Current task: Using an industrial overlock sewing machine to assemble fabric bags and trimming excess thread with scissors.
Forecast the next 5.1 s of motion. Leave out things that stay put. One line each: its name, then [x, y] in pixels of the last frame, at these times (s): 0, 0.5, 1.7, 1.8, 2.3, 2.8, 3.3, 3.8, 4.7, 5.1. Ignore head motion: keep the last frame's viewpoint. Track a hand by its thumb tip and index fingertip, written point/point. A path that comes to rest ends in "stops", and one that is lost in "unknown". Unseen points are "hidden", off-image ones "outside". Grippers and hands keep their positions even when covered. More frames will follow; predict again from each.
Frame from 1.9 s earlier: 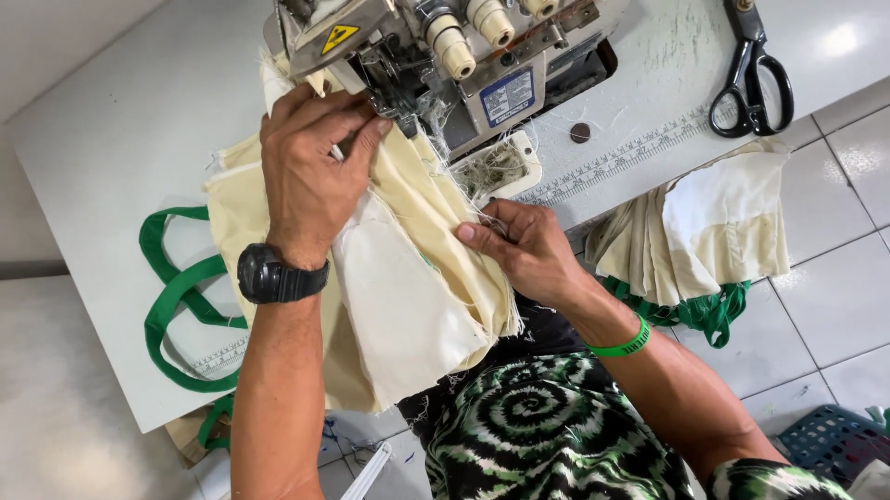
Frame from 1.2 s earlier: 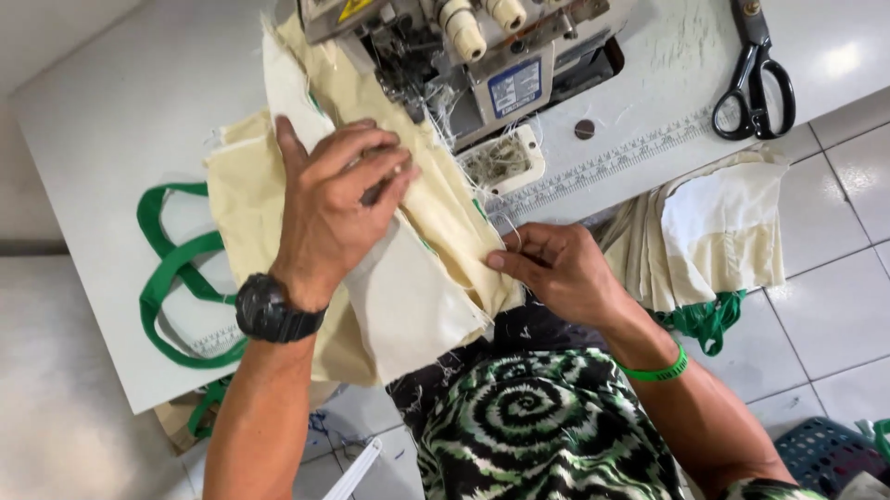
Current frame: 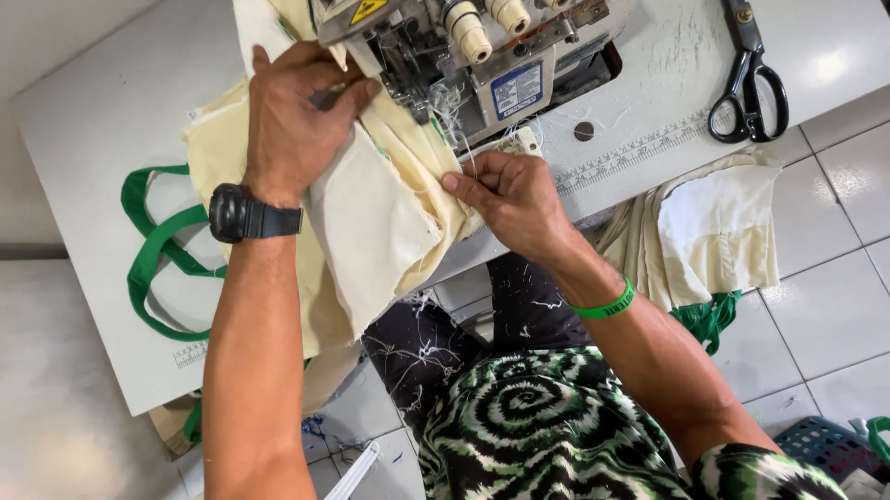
cream and white fabric bag with green handles: [334, 187] [302, 155] [267, 128] [264, 128] [240, 120] [205, 130] [196, 188] [169, 210] [289, 310] [354, 277]
black-handled tailor's scissors: [748, 72] [748, 72] [748, 72] [748, 72] [746, 56] [745, 156] [483, 263] [481, 237] [690, 88] [690, 88]
left hand: [378, 82]/[360, 96] [425, 201]/[449, 180] [409, 175]/[417, 157] [410, 171]/[419, 146] [406, 135]/[396, 119] [372, 83]/[368, 81] [356, 129]/[334, 133] [332, 167]/[320, 176] [308, 176]/[293, 206] [436, 219]/[344, 127]
right hand: [445, 182]/[456, 198] [458, 206]/[468, 210] [463, 142]/[477, 139] [506, 127]/[519, 120] [740, 118]/[758, 72] [759, 212]/[753, 155] [540, 295]/[519, 278] [527, 277]/[515, 242] [471, 258]/[458, 215] [464, 217]/[462, 216]

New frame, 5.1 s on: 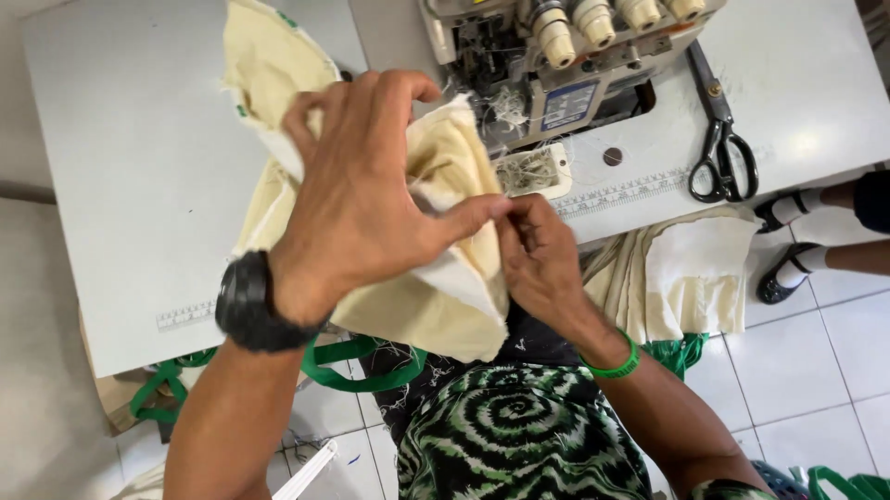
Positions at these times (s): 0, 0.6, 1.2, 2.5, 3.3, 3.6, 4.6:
cream and white fabric bag with green handles: [396, 257] [408, 231] [399, 227] [429, 242] [427, 237] [422, 223] [419, 201]
left hand: [509, 210]/[435, 105] [413, 148]/[417, 144] [469, 125]/[475, 114] [471, 126]/[466, 109] [442, 81]/[442, 85] [425, 65]/[386, 87] [487, 152]/[477, 134]
right hand: [503, 218]/[501, 217] [516, 166]/[509, 102] [501, 233]/[493, 239] [505, 232]/[496, 231] [508, 215]/[498, 228] [503, 192]/[492, 204] [515, 289]/[537, 314]

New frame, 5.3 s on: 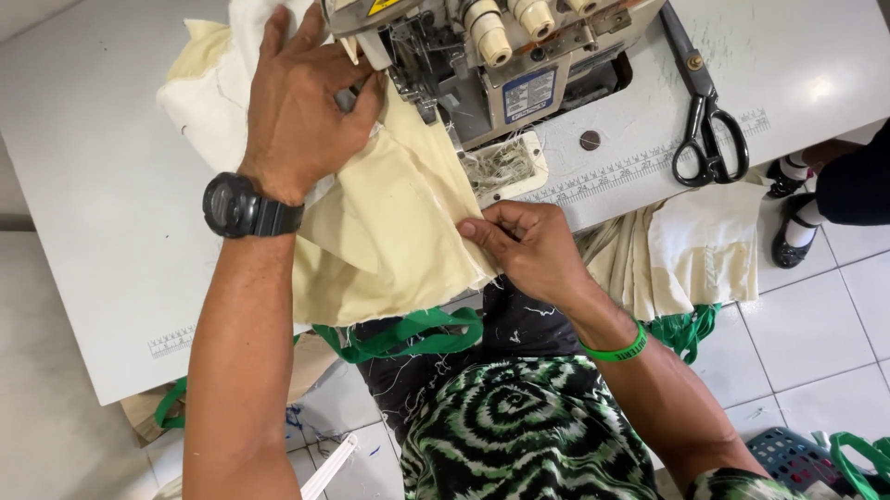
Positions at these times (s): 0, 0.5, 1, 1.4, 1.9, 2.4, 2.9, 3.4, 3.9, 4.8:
cream and white fabric bag with green handles: [355, 187] [344, 158] [298, 158] [304, 145] [270, 120] [246, 107] [209, 119] [189, 170] [176, 196] [202, 225]
black-handled tailor's scissors: [704, 111] [704, 111] [704, 111] [704, 111] [704, 111] [702, 118] [719, 198] [487, 262] [532, 257] [485, 326]
left hand: [374, 77]/[374, 93] [343, 51]/[313, 73] [434, 224]/[467, 156] [443, 228]/[453, 212] [421, 194]/[426, 175] [388, 144]/[409, 123] [362, 111]/[364, 95] [349, 157]/[333, 128] [321, 226]/[299, 152] [284, 282]/[265, 263]
right hand: [463, 226]/[476, 247] [446, 186]/[463, 214] [470, 200]/[465, 200] [463, 204]/[470, 192] [447, 146]/[475, 141] [704, 179]/[709, 142] [723, 247]/[727, 197] [537, 291]/[517, 285] [581, 299]/[569, 279] [555, 374]/[518, 342]

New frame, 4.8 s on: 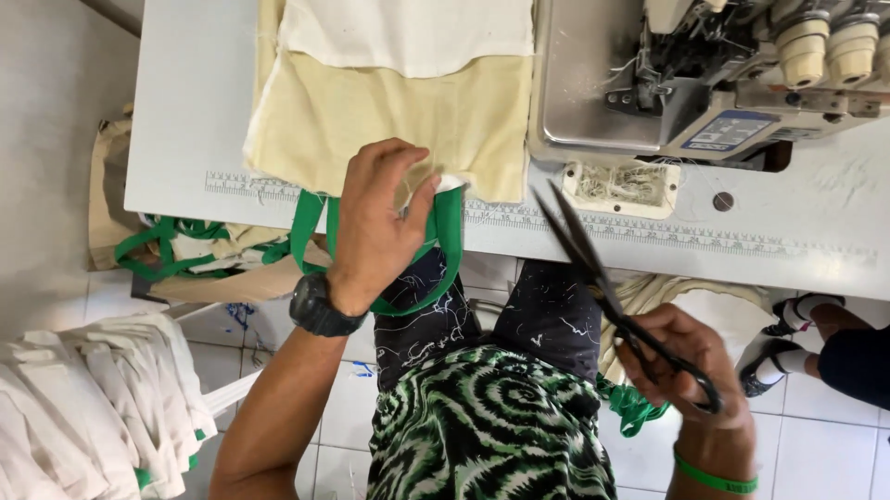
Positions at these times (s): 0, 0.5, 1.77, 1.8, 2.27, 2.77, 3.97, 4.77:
cream and white fabric bag with green handles: [396, 83] [391, 76] [351, 117] [356, 121] [326, 138] [431, 125] [529, 179] [547, 199]
black-handled tailor's scissors: [619, 312] [831, 286] [833, 238] stops
left hand: [434, 179]/[425, 152] [275, 140]/[230, 127] [371, 274]/[341, 249] [393, 277]/[352, 252] [330, 284]/[331, 261] outside [674, 117]/[659, 98] [651, 133]/[665, 86]
right hand: [680, 383]/[629, 341] [826, 321]/[847, 304] [514, 154]/[486, 112] [516, 143]/[487, 104] [468, 87]/[461, 96] [536, 276]/[546, 282] [600, 274]/[597, 290] [617, 276]/[618, 292]

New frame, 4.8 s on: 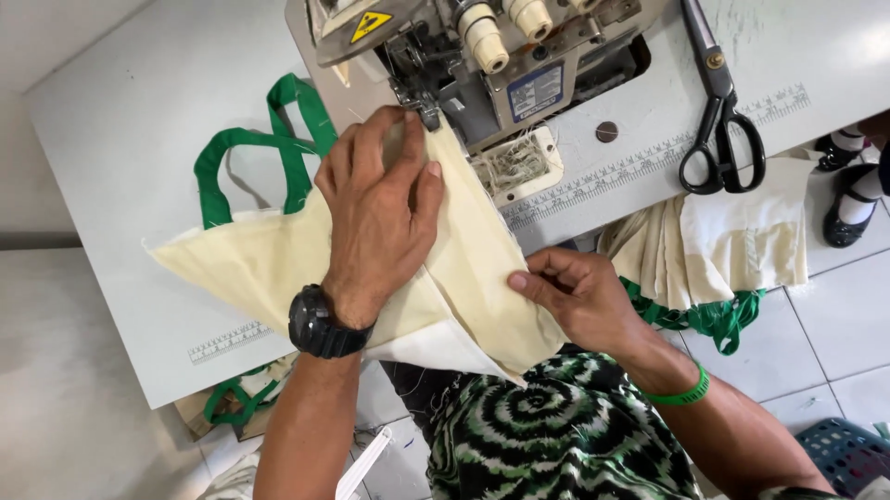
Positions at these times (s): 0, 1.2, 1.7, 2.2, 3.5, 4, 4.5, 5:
cream and white fabric bag with green handles: [389, 264] [359, 193] [330, 164] [313, 139] [271, 168] [258, 147] [247, 127] [240, 108]
black-handled tailor's scissors: [719, 114] [719, 114] [719, 114] [719, 114] [719, 114] [719, 114] [719, 114] [761, 82]
left hand: [430, 166]/[421, 118] [360, 58]/[345, 62] unknown
right hand: [510, 280]/[521, 293] [451, 184]/[488, 181] [452, 192]/[492, 180] [458, 198]/[494, 179] [498, 181]/[477, 181] [461, 194]/[458, 200] [476, 161]/[451, 160] [740, 135]/[765, 117]

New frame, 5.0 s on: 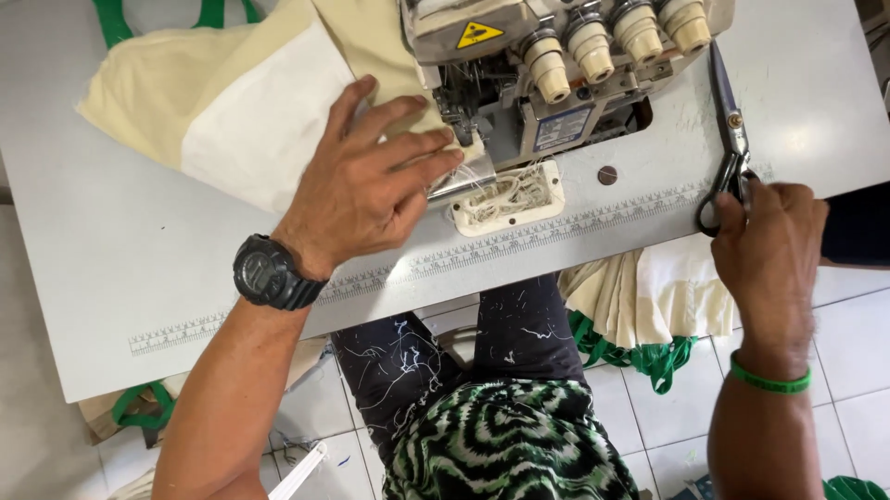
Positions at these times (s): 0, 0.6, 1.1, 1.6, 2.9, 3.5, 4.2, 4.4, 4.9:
cream and white fabric bag with green handles: [271, 90] [228, 95] [191, 126] [178, 172] [177, 312] [96, 399] [120, 411] [117, 410] [175, 378]
black-handled tailor's scissors: [734, 160] [734, 201] [562, 333] [478, 255] [698, 218] stops
left hand: [436, 177]/[458, 160] [384, 112]/[412, 92] [361, 153]/[361, 119] [377, 210]/[373, 178] [56, 308]/[32, 291] outside [71, 426]/[12, 408] [22, 414]/[30, 398] [93, 409]/[17, 390]
right hand: [712, 201]/[733, 189] [716, 234]/[761, 199] [633, 402]/[583, 356] [511, 301]/[494, 263] [308, 283]/[315, 241] [131, 282]/[123, 234] [39, 320]/[180, 324] [52, 351]/[46, 312] [89, 212]/[85, 190]

